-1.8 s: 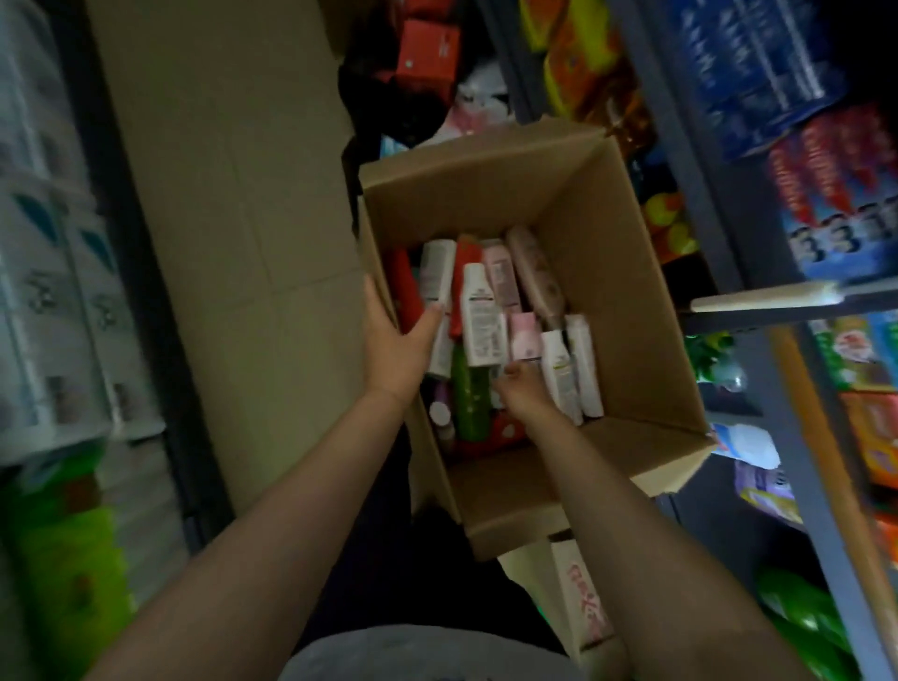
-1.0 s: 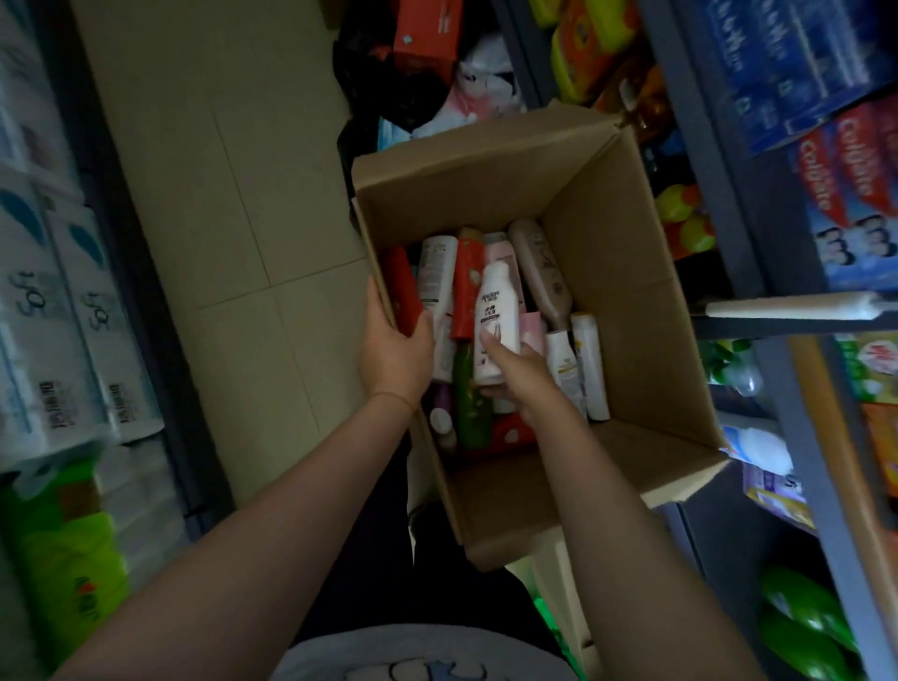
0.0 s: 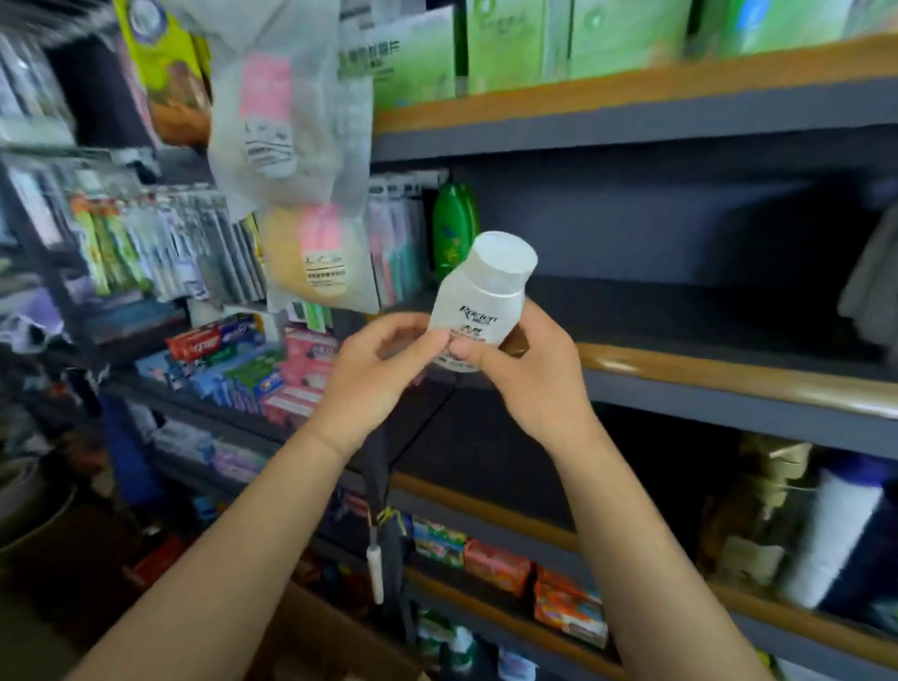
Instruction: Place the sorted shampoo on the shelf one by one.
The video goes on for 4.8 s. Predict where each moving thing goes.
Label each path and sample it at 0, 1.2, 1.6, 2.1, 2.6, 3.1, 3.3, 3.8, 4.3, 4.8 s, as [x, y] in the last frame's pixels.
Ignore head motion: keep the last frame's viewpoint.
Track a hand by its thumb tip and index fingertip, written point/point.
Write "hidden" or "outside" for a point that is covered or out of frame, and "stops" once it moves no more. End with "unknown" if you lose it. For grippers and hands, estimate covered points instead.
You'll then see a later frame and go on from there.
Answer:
white Raclen shampoo bottle with red motif: [480, 302] [509, 238] stops
white Raclen shampoo bottle with dark green motif: outside outside outside outside outside outside outside outside [244, 571] [449, 312]
left hand: [442, 335]/[442, 322] [472, 329]/[467, 312] [473, 332]/[465, 313] [333, 549]/[341, 546] outside outside outside outside [242, 611]/[247, 594] [402, 359]/[403, 341]
right hand: [452, 348]/[466, 304] [492, 258]/[503, 261] [494, 250]/[501, 254] [366, 476]/[367, 484] outside outside outside outside [265, 538]/[246, 571] [437, 353]/[443, 321]

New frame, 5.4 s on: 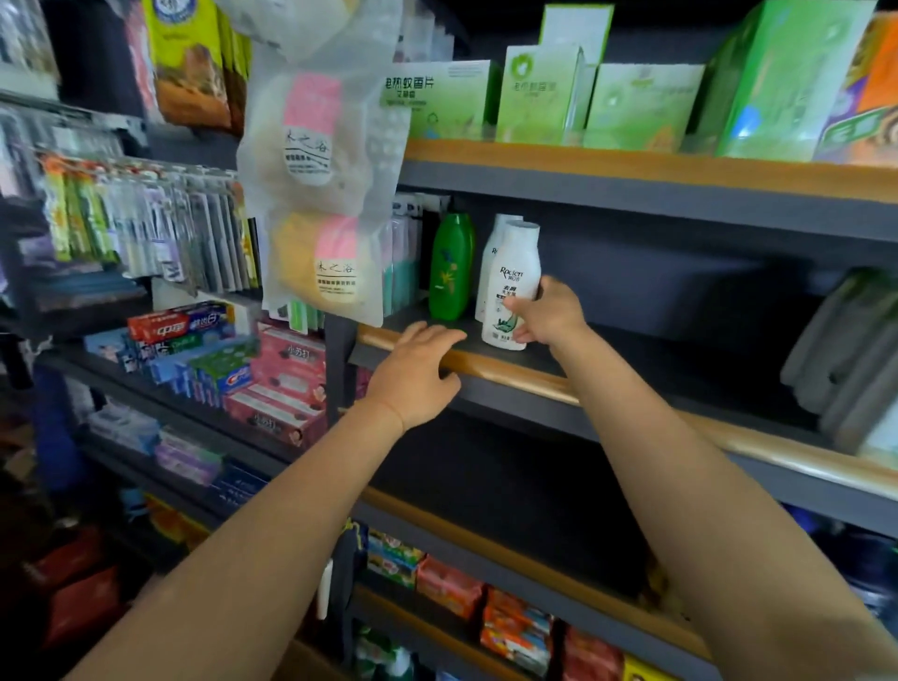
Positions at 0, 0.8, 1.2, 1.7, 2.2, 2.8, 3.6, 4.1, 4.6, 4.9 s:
white Raclen shampoo bottle with dark green motif: [511, 285] [495, 273] stops
green shampoo bottle: outside outside outside outside outside outside [431, 336] [455, 275] [446, 271] [446, 269]
left hand: [454, 368]/[462, 326] [450, 367]/[464, 325] [422, 401]/[433, 354] outside outside outside [420, 386]/[413, 357] [412, 372]/[417, 317] stops
right hand: [503, 302]/[518, 297] [482, 284]/[510, 283] [447, 294]/[455, 303] outside outside outside [415, 362]/[430, 336] [440, 288]/[457, 274] [431, 278]/[456, 274] [428, 282]/[457, 274]

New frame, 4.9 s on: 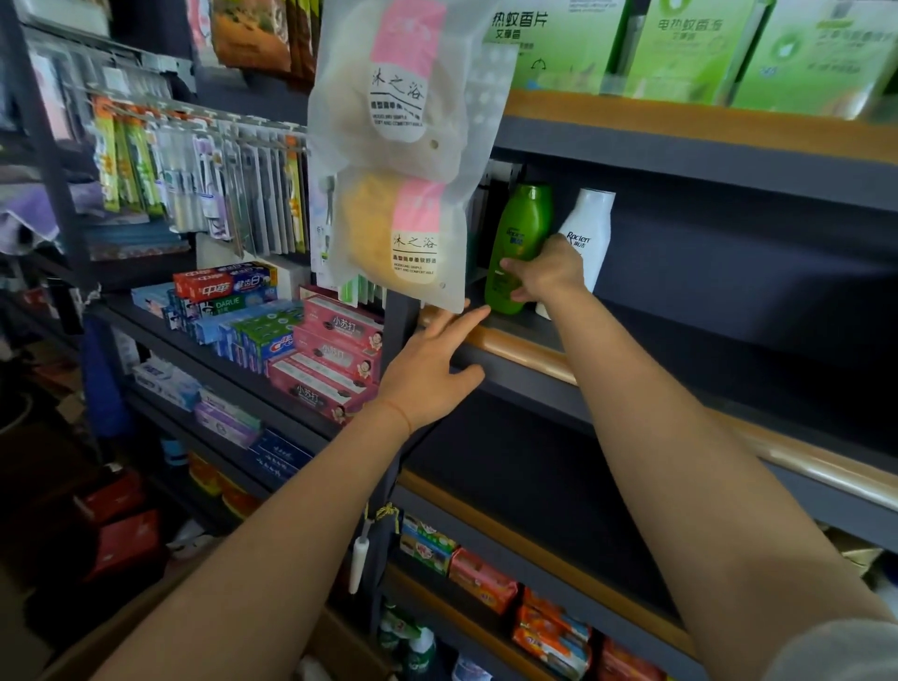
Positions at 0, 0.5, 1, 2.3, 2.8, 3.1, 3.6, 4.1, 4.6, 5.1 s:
white Lafang shampoo bottle with gold swirl: outside outside outside [294, 559] [505, 420] [674, 322] [657, 283] [636, 265] [646, 264] [646, 264]
left hand: [478, 365]/[491, 304] [349, 523]/[345, 480] outside [304, 565]/[305, 556] [521, 424]/[503, 412] [543, 365]/[544, 310] [567, 355]/[560, 331] [566, 356]/[561, 331] [533, 383]/[531, 322] outside
right hand: [499, 263]/[531, 255] [398, 439]/[410, 446] outside [323, 538]/[310, 519] [495, 453]/[499, 415] [644, 367]/[668, 317] [643, 304]/[658, 294] [620, 280]/[638, 277] [626, 293]/[621, 290] [295, 649]/[294, 648]

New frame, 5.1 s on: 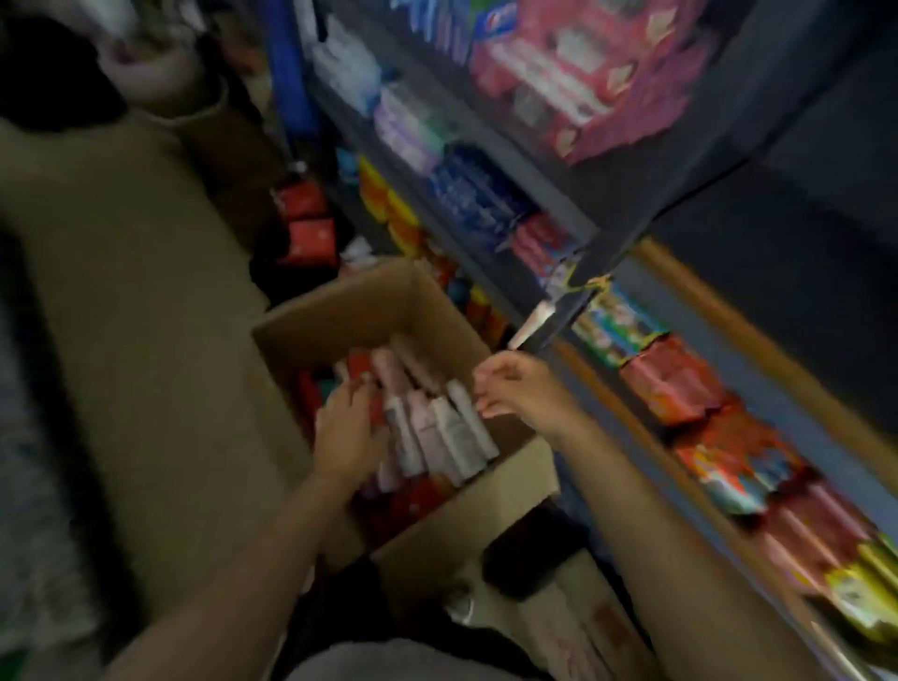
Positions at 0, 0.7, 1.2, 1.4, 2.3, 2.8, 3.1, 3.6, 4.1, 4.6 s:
white Pantene bottle with blue label: [403, 435] [396, 436] [388, 414] [389, 354] hidden outside outside hidden hidden hidden
left hand: [385, 423]/[370, 400] [336, 446]/[339, 422] [341, 445]/[337, 432] [391, 347]/[389, 349] outside outside outside outside [366, 399]/[368, 399] [331, 414]/[333, 413]
right hand: [479, 383]/[480, 382] [385, 463]/[405, 453] [386, 434]/[401, 425] [380, 405]/[405, 360] unknown

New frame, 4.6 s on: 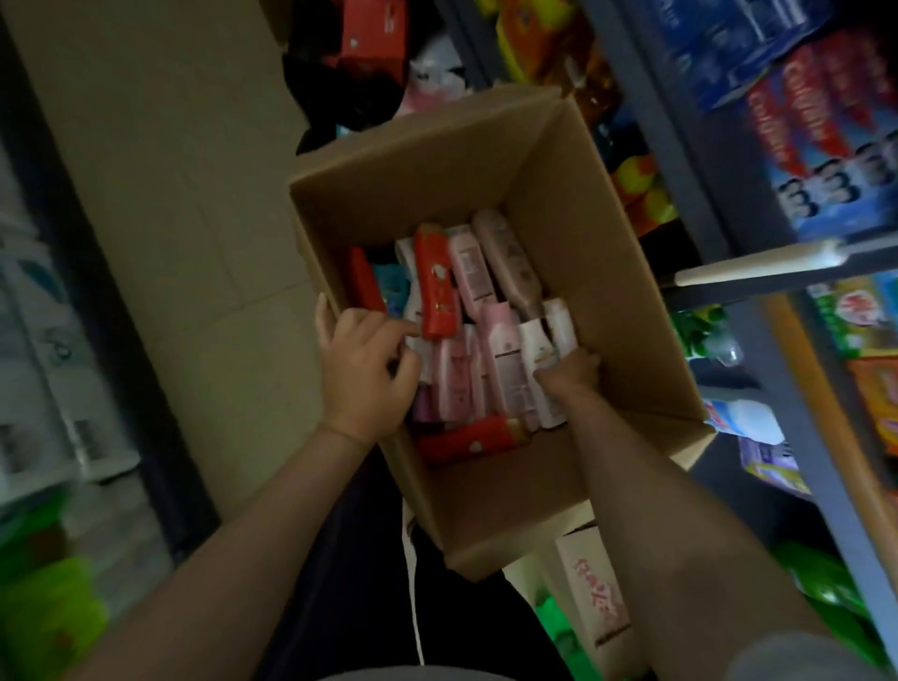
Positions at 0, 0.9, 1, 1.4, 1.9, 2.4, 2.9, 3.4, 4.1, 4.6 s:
white Pantene bottle with yellow label: [564, 341] [548, 334] [622, 331] hidden hidden hidden hidden hidden hidden hidden
white Raclen shampoo bottle with light green motif: [542, 372] [542, 372] [542, 372] hidden hidden hidden hidden hidden [525, 379] [517, 378]
left hand: [407, 343]/[410, 339] [497, 302]/[495, 306] [652, 250]/[635, 263] unknown
right hand: [534, 370]/[578, 354] [558, 278]/[519, 299] [667, 274]/[596, 272] unknown

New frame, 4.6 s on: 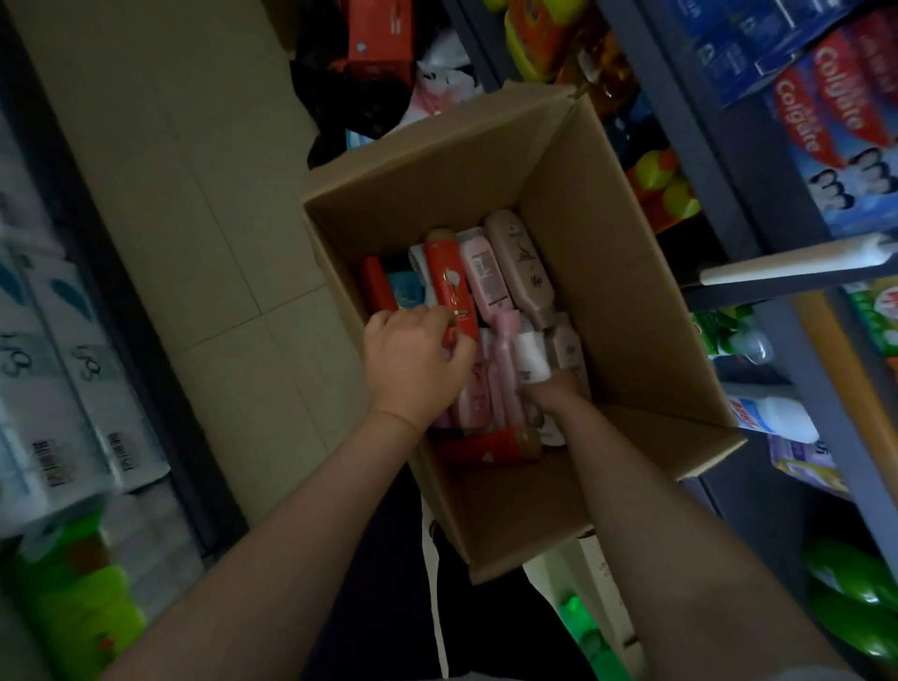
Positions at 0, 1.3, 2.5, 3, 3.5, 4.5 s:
pink Lafang shampoo bottle: [509, 372] hidden hidden hidden [524, 377] [507, 343]

